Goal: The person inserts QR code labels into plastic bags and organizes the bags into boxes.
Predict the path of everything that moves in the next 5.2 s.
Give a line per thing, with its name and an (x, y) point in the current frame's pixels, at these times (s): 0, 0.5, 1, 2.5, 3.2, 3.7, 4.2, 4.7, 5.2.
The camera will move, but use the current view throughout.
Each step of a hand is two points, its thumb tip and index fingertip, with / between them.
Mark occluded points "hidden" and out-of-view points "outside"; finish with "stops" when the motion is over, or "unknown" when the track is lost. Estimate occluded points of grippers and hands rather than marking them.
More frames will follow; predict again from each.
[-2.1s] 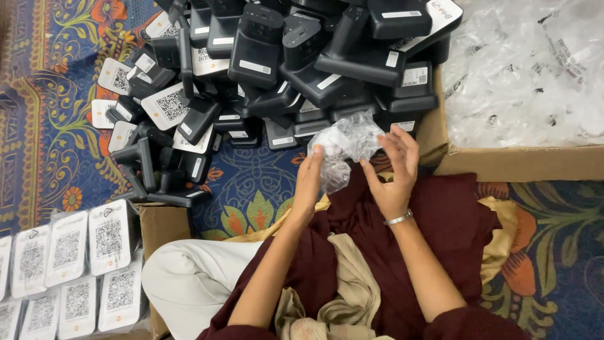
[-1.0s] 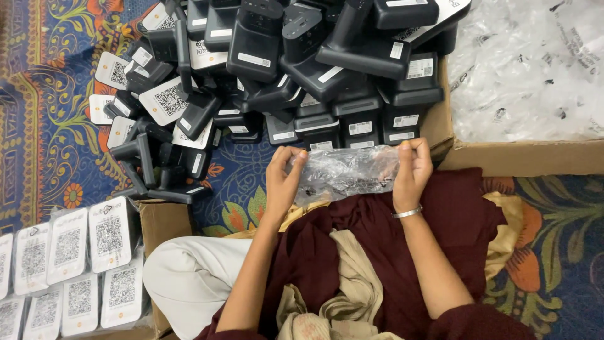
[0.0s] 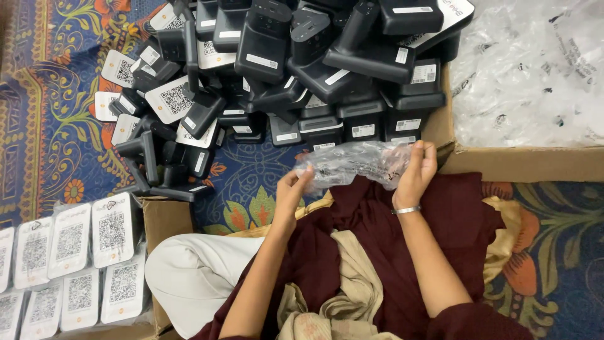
clear plastic bag: (354, 164) (331, 167) (329, 152) (324, 167) (296, 161) (222, 163) (267, 182) (271, 185) (272, 183)
black QR code stand with white face: (368, 54) (368, 54) (368, 54) (368, 54) (368, 54) (368, 54) (368, 54) (363, 48) (346, 91)
left hand: (306, 167)/(311, 175) (265, 147)/(269, 156) (273, 145)/(267, 121) (268, 149)/(278, 133) (235, 154)/(231, 133) (205, 163)/(169, 138) (306, 170)/(313, 143) (309, 144)/(290, 138) (310, 144)/(304, 149)
right hand: (421, 143)/(412, 152) (401, 142)/(396, 154) (410, 137)/(379, 132) (389, 143)/(383, 150) (341, 175)/(340, 156) (320, 170)/(328, 152) (396, 103)/(430, 83) (384, 64)/(394, 52) (369, 106)/(381, 92)

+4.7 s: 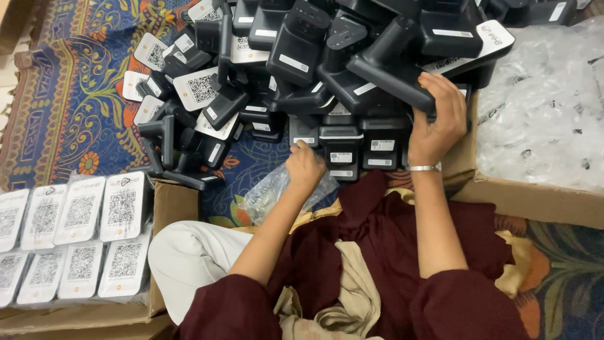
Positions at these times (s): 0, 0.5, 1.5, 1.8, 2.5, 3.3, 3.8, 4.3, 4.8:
clear plastic bag: (278, 192) (279, 189) (287, 188) (280, 192) (277, 180) (293, 195) (292, 187) (293, 178) (294, 179)
black QR code stand with white face: (392, 72) (368, 112) (316, 158) (307, 169) (283, 180) (289, 205) (289, 200) (291, 193) (290, 194)
left hand: (322, 156)/(304, 147) (323, 156)/(316, 160) (262, 172)/(273, 146) (254, 178)/(267, 140) (307, 209)/(318, 173) (285, 175)/(287, 157) (280, 165)/(285, 164) (269, 154)/(274, 150) (261, 163)/(269, 145)
right hand: (411, 90)/(422, 80) (388, 130)/(403, 118) (351, 157)/(343, 163) (338, 162)/(329, 168) (304, 182)/(306, 184) (305, 181)/(298, 184) (306, 212)/(300, 205) (325, 185)/(319, 178) (311, 204)/(331, 183)

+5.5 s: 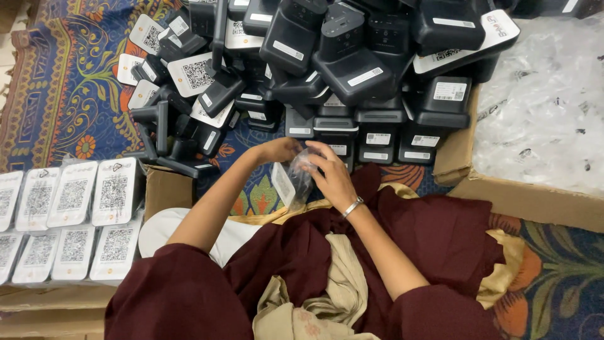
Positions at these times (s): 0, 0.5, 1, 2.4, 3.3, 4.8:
clear plastic bag: (296, 179) (293, 186) (292, 194) (130, 164) outside (61, 285)
black QR code stand with white face: (293, 182) (291, 188) (290, 194) (138, 161) outside (66, 283)
left hand: (298, 158)/(304, 155) (286, 175)/(312, 156) (289, 180)/(309, 172) (174, 149)/(187, 140) (76, 193)/(91, 211) (92, 281)/(55, 296)
right hand: (304, 167)/(304, 159) (310, 168)/(308, 159) (313, 164)/(314, 157) (211, 169)/(239, 125) (123, 178)/(129, 145) (122, 248)/(109, 226)

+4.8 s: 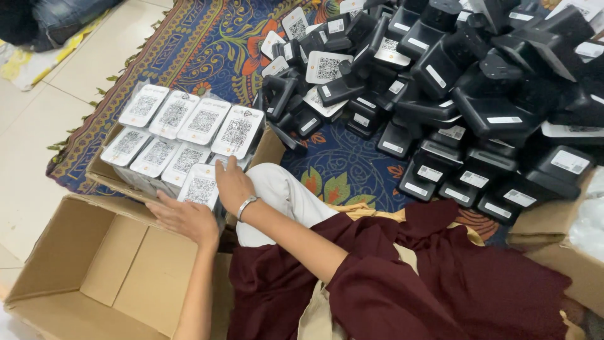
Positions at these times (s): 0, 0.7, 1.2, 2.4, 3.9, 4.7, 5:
clear plastic bag: (201, 191) (274, 200) stops
black QR code stand with white face: (201, 191) (274, 199) stops
clear plastic bag: hidden hidden hidden (421, 128) (480, 174) (484, 169) (485, 166)
left hand: (186, 201)/(155, 200) (537, 171)/(528, 140) outside (390, 114)/(400, 95) (445, 111)/(441, 120) (456, 118)/(450, 131) (442, 109)/(435, 119)
right hand: (222, 184)/(221, 160) (561, 191)/(584, 183) outside (497, 190)/(500, 159) (535, 188)/(516, 170) (557, 183)/(534, 156) (565, 184)/(540, 154)

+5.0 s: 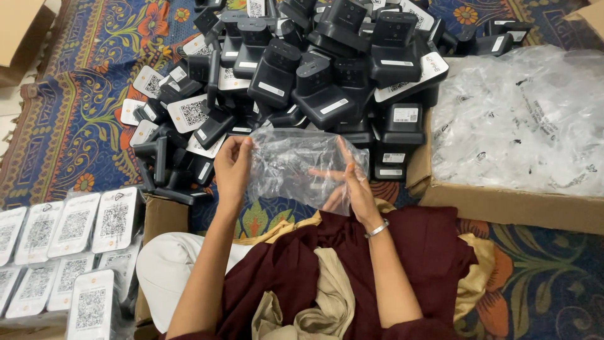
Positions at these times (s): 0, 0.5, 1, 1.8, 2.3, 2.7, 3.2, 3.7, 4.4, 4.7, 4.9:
clear plastic bag: (304, 170) (303, 169) (292, 173) (280, 171) (259, 172) (277, 161) (248, 166) (279, 178) (239, 171) (217, 159) (216, 159)
black QR code stand with white face: (323, 94) (323, 94) (323, 94) (323, 94) (323, 94) (323, 94) (308, 88) (299, 127) (270, 172) (253, 160) (249, 156)
left hand: (248, 139)/(252, 146) (250, 140)/(242, 144) (239, 145)/(240, 154) (215, 129)/(210, 145) (313, 197)/(301, 168) (249, 166)/(255, 159) (221, 155)/(228, 146) (262, 157)/(265, 126) (216, 166)/(231, 139) (205, 165)/(214, 129) (203, 166)/(213, 128)
right hand: (354, 163)/(341, 140) (360, 161)/(347, 136) (348, 165)/(339, 137) (342, 170)/(336, 140) (332, 181)/(312, 159) (328, 141)/(340, 117) (324, 110)/(321, 91) (336, 124)/(317, 122) (295, 165)/(287, 165) (274, 159)/(266, 156) (271, 154)/(264, 152)

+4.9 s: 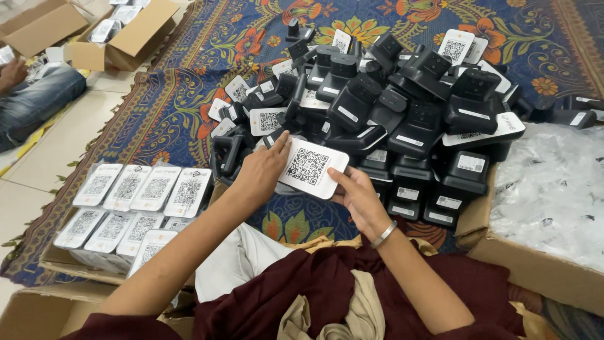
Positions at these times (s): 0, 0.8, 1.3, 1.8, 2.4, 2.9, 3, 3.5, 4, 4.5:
clear plastic bag: (281, 162) (293, 166) (317, 221) (324, 228) (333, 210) (338, 202) (334, 200) (336, 210) (344, 225) (340, 191)
black QR code stand with white face: (310, 168) (295, 169) (312, 234) (320, 240) (332, 224) (339, 215) (335, 213) (335, 215) (343, 226) (338, 190)
left hand: (269, 166)/(287, 136) (310, 183)/(327, 148) (313, 205)/(310, 193) (305, 198)/(312, 199) (304, 184)/(308, 181) (313, 183)/(311, 175) (314, 179)/(320, 177) (333, 179)/(332, 178) (358, 216)/(351, 202) (311, 176)/(320, 188)
right hand: (332, 170)/(324, 168) (311, 171)/(308, 165) (311, 217)/(313, 220) (322, 221)/(327, 217) (368, 194)/(362, 184) (347, 198)/(370, 176) (340, 200)/(357, 180) (343, 189)/(343, 184) (358, 201)/(355, 198) (347, 193)/(367, 171)

